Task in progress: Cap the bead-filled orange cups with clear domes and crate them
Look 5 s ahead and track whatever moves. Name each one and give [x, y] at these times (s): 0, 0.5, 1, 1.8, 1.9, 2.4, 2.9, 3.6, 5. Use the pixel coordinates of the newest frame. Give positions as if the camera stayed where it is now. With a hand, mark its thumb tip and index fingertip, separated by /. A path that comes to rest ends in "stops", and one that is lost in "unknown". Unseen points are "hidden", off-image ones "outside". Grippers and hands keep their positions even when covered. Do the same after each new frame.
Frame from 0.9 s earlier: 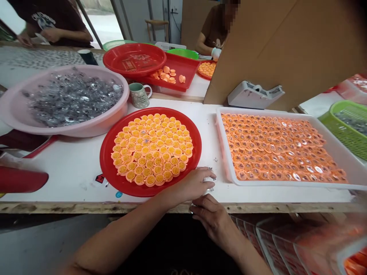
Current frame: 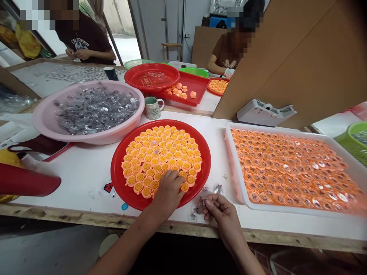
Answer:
bead-filled orange cup: [184, 186] [184, 185] [188, 192] [196, 198] [196, 199] [197, 199] [196, 194] [196, 193] [203, 191]
left hand: [180, 187]/[184, 188] [180, 189]/[184, 185] [193, 206]/[193, 193] [196, 200]/[203, 202] [195, 201]/[204, 203] [198, 202]/[206, 204] [200, 206]/[207, 195] [198, 204]/[204, 191] [205, 201]/[204, 195]
right hand: [206, 200]/[205, 203] [203, 200]/[203, 203] [199, 193]/[197, 195] [203, 200]/[200, 203] [204, 202]/[200, 205] [207, 206]/[202, 205] [204, 202]/[200, 201] [207, 203]/[203, 203] [211, 206]/[206, 196]

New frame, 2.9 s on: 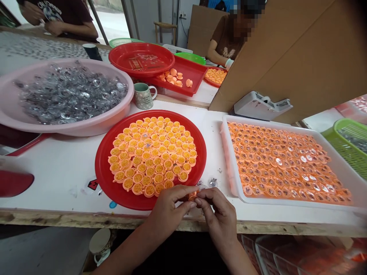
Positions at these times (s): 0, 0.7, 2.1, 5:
left hand: [195, 204]/[202, 192] [193, 203]/[200, 189] [201, 200]/[200, 193] [144, 226]/[142, 228]
right hand: [200, 199]/[195, 199] [203, 202]/[199, 202] [206, 205]/[202, 195] [183, 178]/[184, 175]

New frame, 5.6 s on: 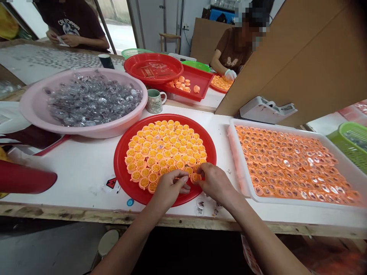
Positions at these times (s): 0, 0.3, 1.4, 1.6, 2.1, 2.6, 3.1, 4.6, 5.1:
bead-filled orange cup: [196, 178] [195, 180] [200, 193] [200, 192] [201, 191] [207, 193] [209, 195] [294, 174] hidden
clear plastic dome: hidden hidden [216, 194] [222, 192] [216, 195] [218, 196] [210, 194] [293, 173] hidden
left hand: [188, 176]/[191, 177] [200, 176]/[203, 171] [205, 189]/[204, 185] [206, 189]/[204, 185] [209, 190]/[205, 183] [214, 195]/[212, 184] [213, 202]/[217, 188] unknown
right hand: [197, 177]/[198, 174] [203, 183]/[202, 181] [217, 197]/[216, 194] [221, 193]/[220, 188] [220, 195]/[218, 193] [220, 198]/[222, 196] [213, 197]/[216, 199] [295, 170]/[290, 172] unknown

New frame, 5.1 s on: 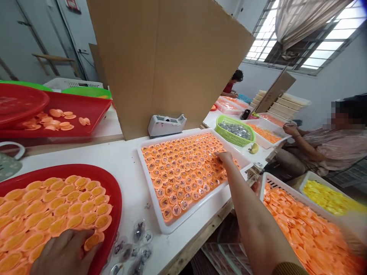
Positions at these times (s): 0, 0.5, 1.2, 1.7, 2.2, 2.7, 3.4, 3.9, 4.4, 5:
clear plastic dome: hidden hidden [109, 272] outside outside outside outside outside outside outside

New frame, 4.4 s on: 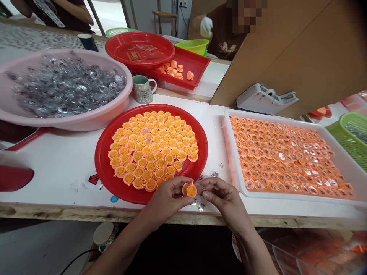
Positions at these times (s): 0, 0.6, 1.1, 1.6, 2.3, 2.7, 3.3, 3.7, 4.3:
bead-filled orange cup: [191, 190] [193, 190] [193, 191] [193, 191] [194, 191] [197, 193] [206, 197] [205, 194] [200, 194]
clear plastic dome: [199, 188] [205, 189] [202, 187] [203, 188] [204, 191] [200, 194] [206, 195] [206, 192] [200, 193]
left hand: [197, 201]/[198, 187] [198, 200]/[199, 185] [199, 201]/[201, 186] [198, 200]/[201, 187] [199, 200]/[201, 186] [201, 201]/[208, 184] [202, 203]/[213, 189] [205, 202]/[213, 185] [207, 205]/[210, 184]
right hand: [202, 194]/[203, 189] [207, 190]/[208, 187] [206, 191]/[207, 185] [205, 190]/[206, 186] [205, 192]/[209, 189] [199, 195]/[204, 195] [211, 198]/[212, 202] [211, 198]/[213, 199] [204, 197]/[206, 196]

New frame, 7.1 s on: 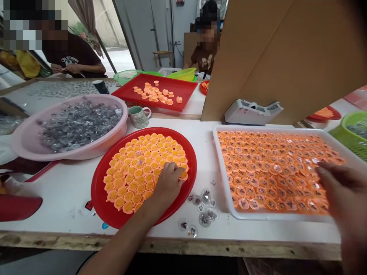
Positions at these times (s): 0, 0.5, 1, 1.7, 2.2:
bead-filled orange cup: [183, 175] [184, 174] [182, 179] [171, 208] [172, 209]
left hand: [178, 178]/[183, 179] [181, 175]/[183, 178] [181, 180]/[181, 181] [172, 216]/[175, 202] [170, 216]/[175, 199]

